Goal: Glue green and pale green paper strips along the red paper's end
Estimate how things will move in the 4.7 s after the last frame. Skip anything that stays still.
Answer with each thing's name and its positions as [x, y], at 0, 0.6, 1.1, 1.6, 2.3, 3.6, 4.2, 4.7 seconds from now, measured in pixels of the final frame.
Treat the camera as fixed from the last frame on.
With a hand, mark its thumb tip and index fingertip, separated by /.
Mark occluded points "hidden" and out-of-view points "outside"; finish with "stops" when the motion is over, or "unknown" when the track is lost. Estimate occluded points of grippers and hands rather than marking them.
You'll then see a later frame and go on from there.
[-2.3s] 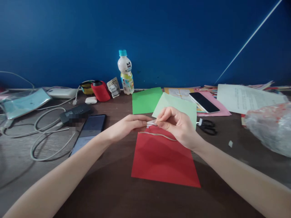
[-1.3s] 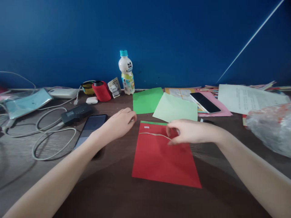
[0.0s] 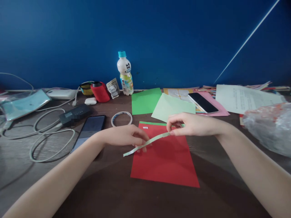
pale green paper strip: [152, 140] [147, 144] stops
left hand: [145, 144]/[151, 150] [153, 140]/[157, 144] [155, 140]/[162, 141] [155, 139]/[161, 140] [155, 138]/[162, 138] [156, 140]/[160, 144] [157, 139]/[159, 145] [154, 140]/[160, 146]
right hand: [171, 134]/[172, 136] [160, 134]/[156, 132] [158, 134]/[157, 131] [157, 132]/[157, 130] [158, 132]/[158, 130] [162, 130]/[152, 130] [159, 132]/[161, 133] [161, 132]/[162, 131]

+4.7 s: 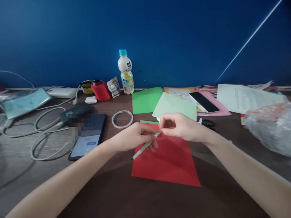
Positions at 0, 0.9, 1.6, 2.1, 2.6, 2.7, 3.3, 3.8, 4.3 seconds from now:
white tape roll: [122, 119] [123, 115] [144, 115] [144, 118] [145, 118] [145, 118] [150, 120] [128, 113] [125, 119]
pale green paper strip: [148, 144] [149, 146] [148, 145] [148, 145] [148, 145] [148, 145] [148, 145] [148, 169] [153, 193]
red paper sheet: [165, 154] [163, 153] [163, 153] [163, 153] [163, 153] [163, 153] [163, 153] [167, 157] [172, 151]
left hand: [155, 139]/[161, 145] [140, 123]/[134, 130] [146, 119]/[146, 121] [151, 126]/[151, 120] [151, 125]/[151, 119] [151, 125]/[152, 119] [149, 128]/[153, 135] [132, 118]/[133, 119] [153, 142]/[156, 151]
right hand: [162, 131]/[163, 130] [162, 136]/[161, 139] [158, 124]/[148, 116] [156, 125]/[149, 119] [158, 125]/[150, 120] [159, 124]/[153, 122] [156, 125]/[158, 123] [151, 175]/[153, 162] [155, 173]/[155, 180]

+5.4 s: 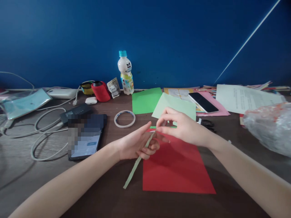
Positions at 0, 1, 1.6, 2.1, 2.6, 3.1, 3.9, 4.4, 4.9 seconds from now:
pale green paper strip: [139, 159] [146, 155] [146, 156] [145, 157] [143, 157] [144, 157] [143, 156] [155, 127] [125, 163]
left hand: [153, 122]/[168, 143] [156, 128]/[155, 133] [158, 132]/[161, 131] [157, 133]/[161, 130] [156, 134]/[161, 135] [155, 132]/[158, 137] [156, 131]/[159, 135] [154, 130]/[157, 134] [152, 130]/[158, 129]
right hand: [158, 129]/[159, 130] [161, 120]/[157, 117] [161, 126]/[159, 126] [162, 127]/[160, 127] [162, 128]/[159, 130] [164, 121]/[157, 119] [156, 126]/[158, 129] [163, 116]/[160, 119] [158, 124]/[152, 127]

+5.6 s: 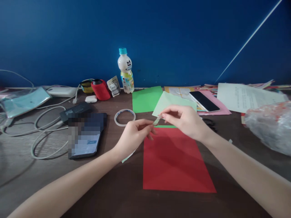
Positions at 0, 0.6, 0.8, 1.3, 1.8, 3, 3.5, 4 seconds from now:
pale green paper strip: [135, 151] [137, 147] [137, 147] [133, 151] [157, 124] [153, 124] stops
left hand: [154, 126]/[158, 126] [154, 126]/[156, 130] [155, 127]/[156, 131] [156, 128]/[156, 133] [153, 131]/[157, 134] [153, 128]/[158, 130] stops
right hand: [164, 115]/[160, 118] [162, 114]/[158, 115] [163, 114]/[162, 115] [158, 121]/[159, 121] [169, 109]/[168, 107] [158, 125]/[151, 128] stops

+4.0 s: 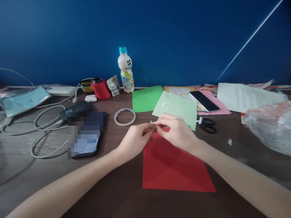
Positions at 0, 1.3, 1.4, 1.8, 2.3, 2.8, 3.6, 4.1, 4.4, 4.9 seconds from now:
left hand: [153, 130]/[159, 130] [154, 128]/[160, 126] [153, 129]/[160, 126] [152, 126]/[155, 128] [154, 126]/[155, 132] [149, 124]/[150, 128] [152, 125]/[151, 127] [151, 127]/[152, 130] stops
right hand: [157, 126]/[152, 128] [158, 124]/[155, 127] [159, 123]/[156, 128] [179, 101]/[178, 108] [160, 120]/[153, 118] [166, 111]/[162, 117] [158, 123]/[156, 127] [158, 127]/[156, 132] [158, 127]/[155, 132] [160, 126]/[156, 130]

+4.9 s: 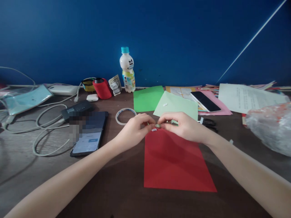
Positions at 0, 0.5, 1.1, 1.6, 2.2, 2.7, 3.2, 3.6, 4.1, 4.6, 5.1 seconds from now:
left hand: [154, 125]/[156, 129] [157, 126]/[157, 130] [155, 127]/[155, 131] [155, 129]/[155, 133] [153, 131]/[154, 134] [153, 130]/[154, 133] [154, 130]/[155, 133] [153, 130]/[156, 133] [157, 128]/[157, 132] [160, 126]/[161, 125] [158, 127]/[158, 132]
right hand: [162, 125]/[158, 129] [162, 126]/[159, 130] [163, 127]/[158, 131] [162, 129]/[159, 133] [164, 129]/[159, 134] [164, 128]/[159, 133] [165, 129]/[160, 133] [164, 129]/[160, 132] [165, 129]/[160, 133] [164, 129]/[164, 133] [166, 124]/[167, 130]

